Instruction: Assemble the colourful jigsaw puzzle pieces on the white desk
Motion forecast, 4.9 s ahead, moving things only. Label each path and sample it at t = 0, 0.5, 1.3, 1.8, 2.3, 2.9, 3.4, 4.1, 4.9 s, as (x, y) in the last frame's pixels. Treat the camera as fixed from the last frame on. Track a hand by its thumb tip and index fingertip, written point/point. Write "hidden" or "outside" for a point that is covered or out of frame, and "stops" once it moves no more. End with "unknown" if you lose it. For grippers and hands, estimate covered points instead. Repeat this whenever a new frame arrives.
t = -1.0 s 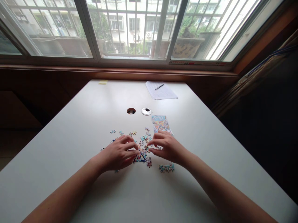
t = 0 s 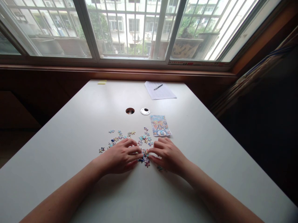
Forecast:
left hand: (138, 162)/(145, 158) (138, 162)/(146, 157) (139, 161)/(147, 157) (138, 160)/(146, 157) (136, 160)/(144, 158) (137, 160)/(146, 156) (128, 146)/(135, 145) (109, 132)/(111, 134) (109, 131)/(111, 134)
right hand: (150, 155)/(149, 154) (152, 157)/(149, 154) (153, 158)/(148, 158) (158, 156)/(152, 156) (163, 149)/(159, 149) (161, 149)/(157, 150) (163, 146)/(158, 147) (169, 136)/(167, 142) (172, 132)/(169, 139)

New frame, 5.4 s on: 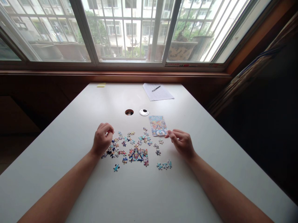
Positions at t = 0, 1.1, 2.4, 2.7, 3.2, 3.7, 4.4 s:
left hand: (109, 133)/(112, 136) (108, 133)/(111, 134) (108, 134)/(111, 134) (108, 134)/(111, 134) (107, 134)/(110, 135) (102, 135)/(102, 136) (107, 132)/(111, 134)

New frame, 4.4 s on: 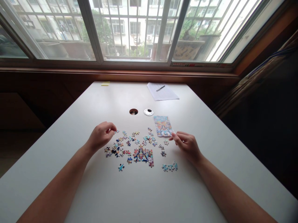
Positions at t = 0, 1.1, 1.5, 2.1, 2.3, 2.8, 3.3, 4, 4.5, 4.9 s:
left hand: (112, 131)/(115, 133) (119, 140)/(119, 141) (119, 139)/(119, 141) (116, 135)/(116, 137) (115, 135)/(115, 137) (114, 137)/(115, 138) (114, 137)/(114, 139) (115, 137)/(113, 139) (111, 134)/(111, 135) (113, 132)/(116, 129)

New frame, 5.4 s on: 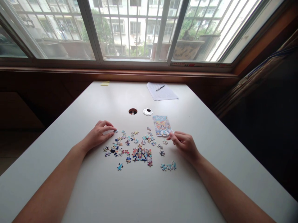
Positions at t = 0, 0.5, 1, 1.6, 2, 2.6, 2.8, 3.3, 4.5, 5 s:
pale multicoloured jigsaw piece: (165, 142) (165, 142) (165, 142) (164, 143) (160, 142) (159, 143) (159, 143) (159, 143) hidden hidden
right hand: (171, 135)/(168, 141) (170, 135)/(168, 141) (168, 138)/(166, 140) (166, 144)/(165, 143) (162, 143)/(160, 143) (162, 144)/(160, 144) (163, 144)/(161, 145) (163, 145)/(161, 145) (158, 147)/(149, 141) (158, 147)/(148, 141)

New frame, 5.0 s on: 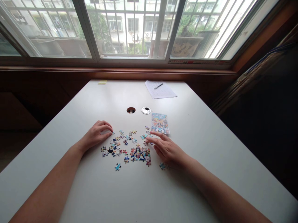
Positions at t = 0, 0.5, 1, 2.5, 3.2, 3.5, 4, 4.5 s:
multicoloured jigsaw piece: (151, 143) (148, 144) (147, 144) (146, 145) (144, 145) stops
right hand: (157, 146)/(146, 140) (157, 146)/(147, 146) (156, 147)/(148, 146) (158, 147)/(147, 147) (155, 149)/(145, 147) stops

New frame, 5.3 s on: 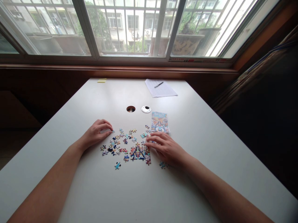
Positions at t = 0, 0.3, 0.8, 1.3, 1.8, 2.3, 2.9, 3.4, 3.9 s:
left hand: (111, 132)/(113, 132) (112, 132)/(112, 132) (111, 132)/(112, 132) (111, 131)/(112, 132) (111, 131)/(112, 132) (111, 132)/(112, 132) (111, 132)/(112, 132) (109, 129)/(110, 130) (108, 126)/(109, 128)
right hand: (155, 148)/(145, 145) (155, 147)/(146, 145) (158, 149)/(148, 148) (158, 152)/(151, 153) (159, 152)/(152, 153) (159, 151)/(152, 153) (164, 147)/(158, 150) (174, 135)/(168, 138) (173, 133)/(167, 135)

